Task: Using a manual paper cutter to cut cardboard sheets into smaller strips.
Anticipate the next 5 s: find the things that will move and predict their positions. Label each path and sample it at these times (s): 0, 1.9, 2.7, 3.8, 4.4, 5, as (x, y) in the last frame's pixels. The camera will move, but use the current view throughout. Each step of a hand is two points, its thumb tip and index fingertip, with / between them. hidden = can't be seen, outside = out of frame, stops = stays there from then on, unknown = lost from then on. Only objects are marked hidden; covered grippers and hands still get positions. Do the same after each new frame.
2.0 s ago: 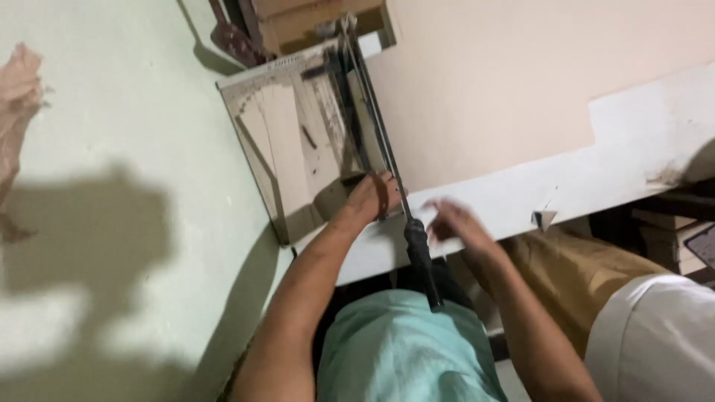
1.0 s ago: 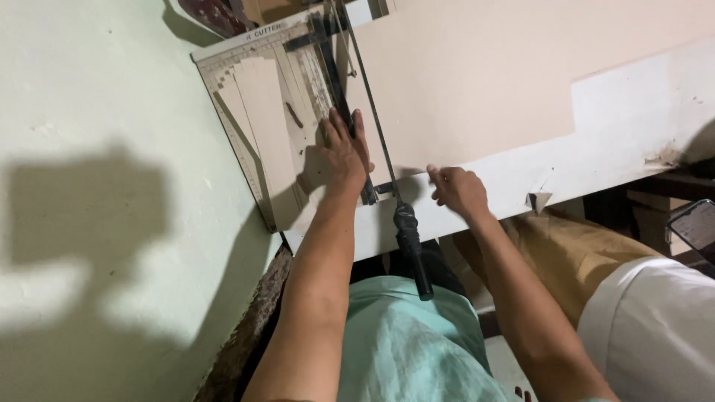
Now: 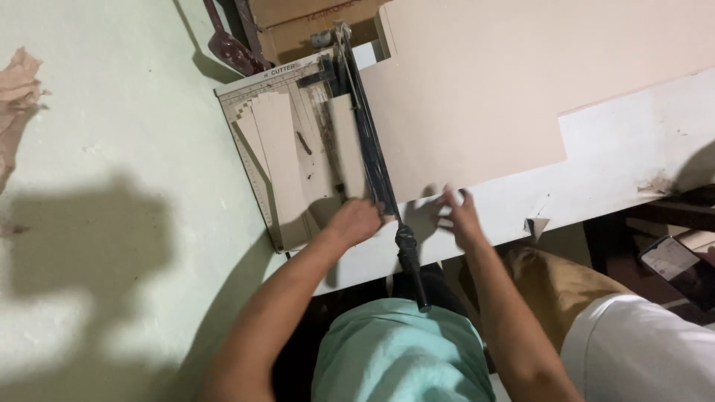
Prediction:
beige cardboard sheet: (460, 117) (450, 118) (435, 121) (442, 121) (431, 121) (423, 115)
left hand: (372, 219)/(369, 225) (356, 219)/(352, 225) (373, 184)/(358, 139) (363, 218)/(353, 224) (382, 186)/(362, 140) (375, 190)/(360, 140)
right hand: (447, 184)/(456, 188) (453, 179)/(461, 185) (423, 188)/(425, 207) (458, 178)/(464, 185) (433, 191)/(430, 198) (397, 259)/(417, 214)

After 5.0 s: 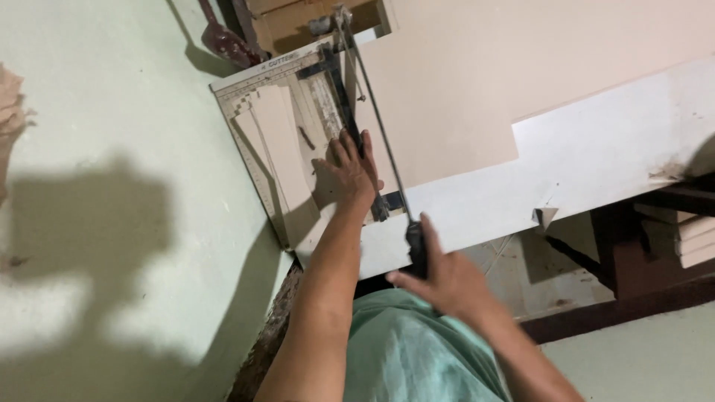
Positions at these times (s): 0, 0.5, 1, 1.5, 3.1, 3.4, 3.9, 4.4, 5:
beige cardboard sheet: (430, 109) (434, 108) (447, 107) (424, 107) (424, 105) (435, 146) (411, 119) stops
beige cardboard strip: hidden (370, 124) (280, 156) (270, 170) (270, 170) (270, 170) (270, 156) hidden hidden
left hand: (382, 188)/(365, 137) (386, 188)/(387, 144) (337, 222)/(338, 223) (386, 185)/(366, 140) (364, 223)/(361, 227) (333, 198)/(305, 186) (319, 163)/(263, 148) (389, 169)/(365, 124) (382, 177)/(363, 127)
right hand: (409, 264)/(427, 215) (413, 268)/(431, 225) (463, 169)/(467, 174) (431, 181)/(429, 191) (491, 161)/(499, 125) (493, 190)/(498, 165) (474, 167)/(478, 141) (475, 169)/(479, 142) (410, 260)/(417, 219)

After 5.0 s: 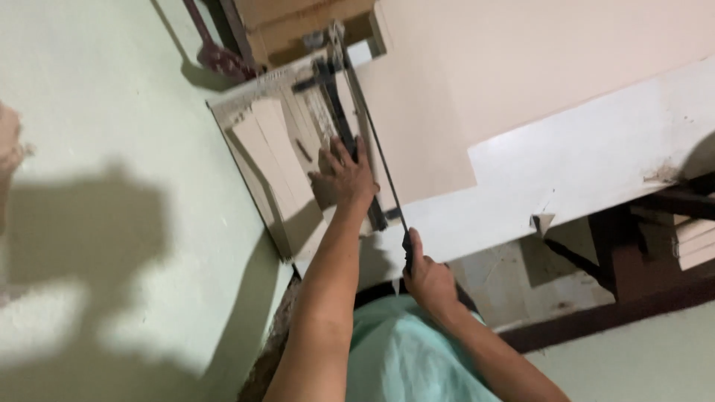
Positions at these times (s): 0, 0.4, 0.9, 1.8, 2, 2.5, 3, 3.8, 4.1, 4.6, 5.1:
beige cardboard sheet: (404, 130) (408, 129) (415, 128) (392, 133) (392, 130) (410, 130) (406, 130) (385, 140) (387, 140) (400, 141) (394, 138)
beige cardboard strip: hidden hidden (365, 149) (289, 169) hidden hidden hidden hidden hidden hidden hidden
beige cardboard strip: hidden hidden hidden hidden hidden hidden hidden hidden hidden (369, 150) (358, 161)
left hand: (377, 188)/(357, 139) (380, 190)/(359, 141) (366, 172)/(370, 166) (378, 189)/(358, 147) (375, 191)/(357, 150) (375, 191)/(356, 144) (377, 202)/(376, 190) (379, 197)/(359, 148) (375, 194)/(358, 144) (377, 196)/(358, 146) (379, 227)/(376, 232)
right hand: (407, 271)/(413, 230) (412, 265)/(415, 228) (437, 230)/(450, 196) (443, 189)/(451, 164) (404, 261)/(432, 214) (407, 257)/(416, 225) (434, 214)/(450, 202) (431, 196)/(429, 171) (391, 279)/(414, 228) (409, 261)/(413, 224) (429, 199)/(436, 173)

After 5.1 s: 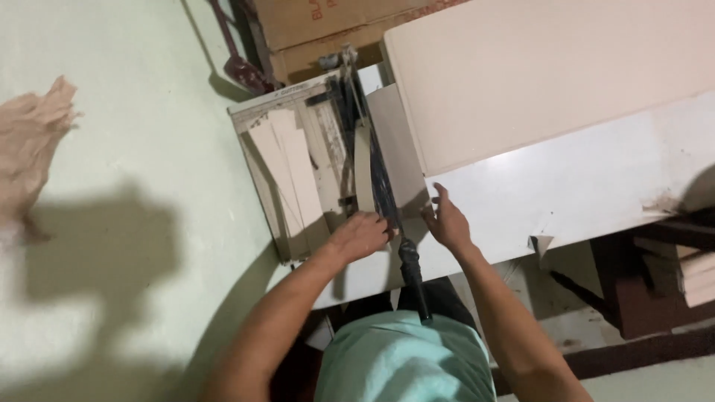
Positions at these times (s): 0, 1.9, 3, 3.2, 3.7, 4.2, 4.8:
beige cardboard sheet: (398, 151) (397, 157) (388, 153) (388, 153) (407, 153) (373, 163) (371, 152)
left hand: (380, 235)/(376, 240) (372, 188)/(379, 189) (349, 224)/(348, 213) (353, 224)/(352, 212) (355, 230)/(355, 220) (359, 221)/(360, 209) (380, 195)/(364, 161)
right hand: (428, 210)/(436, 186) (422, 224)/(423, 214) (410, 191)/(415, 189) (396, 190)/(403, 187) (420, 193)/(424, 192) (393, 195)/(395, 193) (396, 188)/(387, 185)

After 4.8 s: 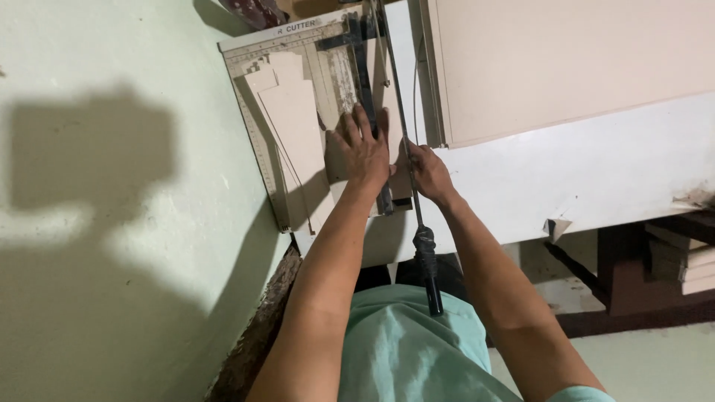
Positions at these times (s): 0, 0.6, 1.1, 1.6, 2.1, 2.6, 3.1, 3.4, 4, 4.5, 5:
beige cardboard sheet: (390, 116) (389, 127) (387, 122) (304, 143) hidden hidden hidden hidden hidden hidden hidden
beige cardboard sheet: (575, 56) (575, 56) (575, 56) (575, 56) (575, 56) (575, 56) outside outside (580, 121) (543, 92) (543, 94)
pile of cardboard strips: (290, 128) (290, 128) (290, 128) (292, 142) (282, 149) (281, 143) stops
left hand: (395, 167)/(381, 126) (389, 172)/(380, 113) (398, 178)/(397, 165) (338, 163)/(311, 126) (304, 136)/(255, 108) (480, 113)/(445, 95) (472, 94)/(452, 97) (532, 118)/(520, 138) (352, 204)/(350, 198) (392, 153)/(381, 113) (385, 148)/(378, 107)
right hand: (413, 160)/(403, 154) (411, 250)/(425, 215) (445, 266)/(449, 228) (511, 271)/(520, 263) (514, 175)/(521, 169) (539, 105)/(538, 126) (552, 97)/(543, 124) (581, 115)/(558, 131) (475, 206)/(474, 214) (457, 176)/(453, 188) (453, 177)/(447, 189)

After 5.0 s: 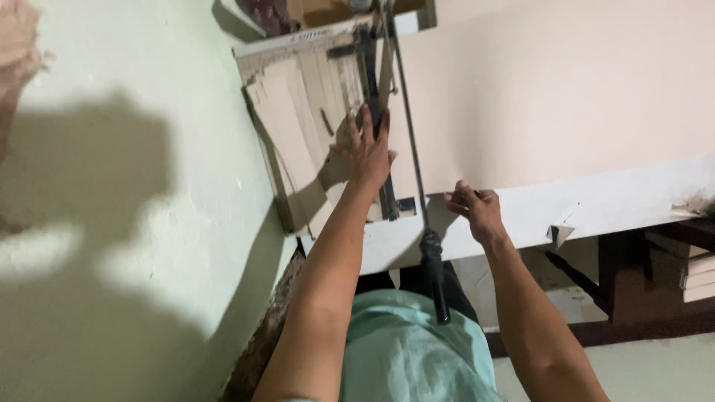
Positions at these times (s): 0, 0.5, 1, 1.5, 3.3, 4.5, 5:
beige cardboard sheet: (547, 96) (538, 103) (573, 95) (576, 95) (583, 101) (581, 95) (591, 103)
beige cardboard strip: hidden hidden (393, 122) (359, 131) hidden hidden hidden
left hand: (392, 150)/(385, 109) (393, 172)/(387, 112) (395, 170)/(388, 112) (392, 213)/(386, 217) (367, 221)/(367, 217) (397, 179)/(391, 126) (381, 214)/(379, 212)
right hand: (459, 178)/(453, 190) (448, 193)/(446, 206) (416, 251)/(432, 216) (497, 170)/(493, 179) (489, 169)/(487, 180) (418, 260)/(436, 220) (482, 174)/(481, 186)

